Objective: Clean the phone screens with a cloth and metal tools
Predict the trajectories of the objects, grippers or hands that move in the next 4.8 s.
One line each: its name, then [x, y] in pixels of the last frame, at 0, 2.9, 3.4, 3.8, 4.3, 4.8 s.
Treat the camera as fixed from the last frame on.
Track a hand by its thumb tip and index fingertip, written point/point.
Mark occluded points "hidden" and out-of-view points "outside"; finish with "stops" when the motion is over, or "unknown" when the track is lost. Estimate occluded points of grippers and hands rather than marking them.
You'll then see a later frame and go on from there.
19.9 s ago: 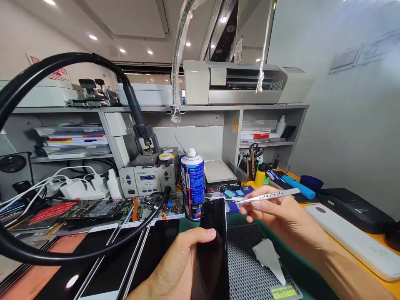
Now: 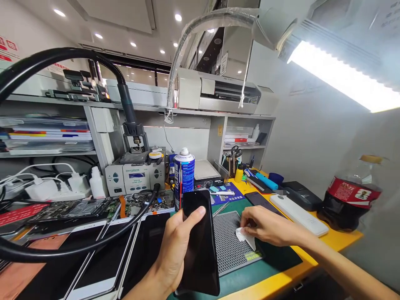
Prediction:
black smartphone: [199, 242] [197, 224] [201, 225] [204, 226] [207, 227] [206, 228]
small white cleaning cloth: [246, 238] hidden [219, 239] [221, 217] [227, 198] [221, 208]
left hand: [202, 208]/[208, 207] [198, 206]/[198, 208] [204, 209]/[203, 211] unknown

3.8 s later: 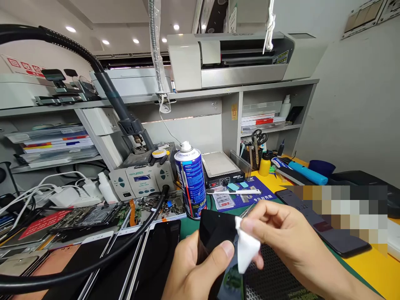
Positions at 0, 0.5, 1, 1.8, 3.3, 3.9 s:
black smartphone: [219, 257] [224, 260] [222, 264] [221, 261] [221, 263] [227, 269]
small white cleaning cloth: [246, 247] [253, 210] [244, 229] [243, 240] [244, 239] [245, 225]
right hand: [242, 220]/[250, 233] [256, 197]/[259, 208] [241, 220]/[247, 231] [239, 236]/[244, 238] [242, 231]/[252, 244] [239, 217]/[245, 227]

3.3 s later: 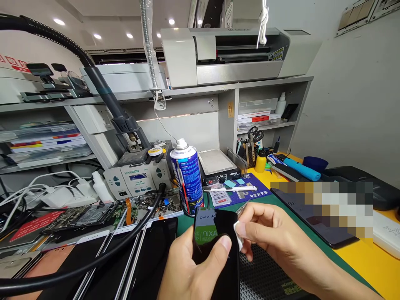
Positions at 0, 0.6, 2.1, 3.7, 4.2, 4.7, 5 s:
black smartphone: [217, 258] [222, 264] [218, 256] [224, 261] [224, 265] stops
small white cleaning cloth: [239, 234] [241, 221] [243, 239] [248, 214] [244, 216] [244, 220] [252, 225]
left hand: [232, 235]/[233, 234] [236, 245]/[231, 243] [229, 234]/[232, 239] [239, 244]/[235, 232] [237, 250]/[233, 236] [240, 251]/[239, 238] [239, 250]/[239, 240]
right hand: [237, 227]/[247, 239] [235, 213]/[240, 223] [237, 220]/[244, 233] [251, 204]/[247, 199] [244, 209]/[243, 213] [243, 208]/[239, 216] [246, 214]/[239, 224]

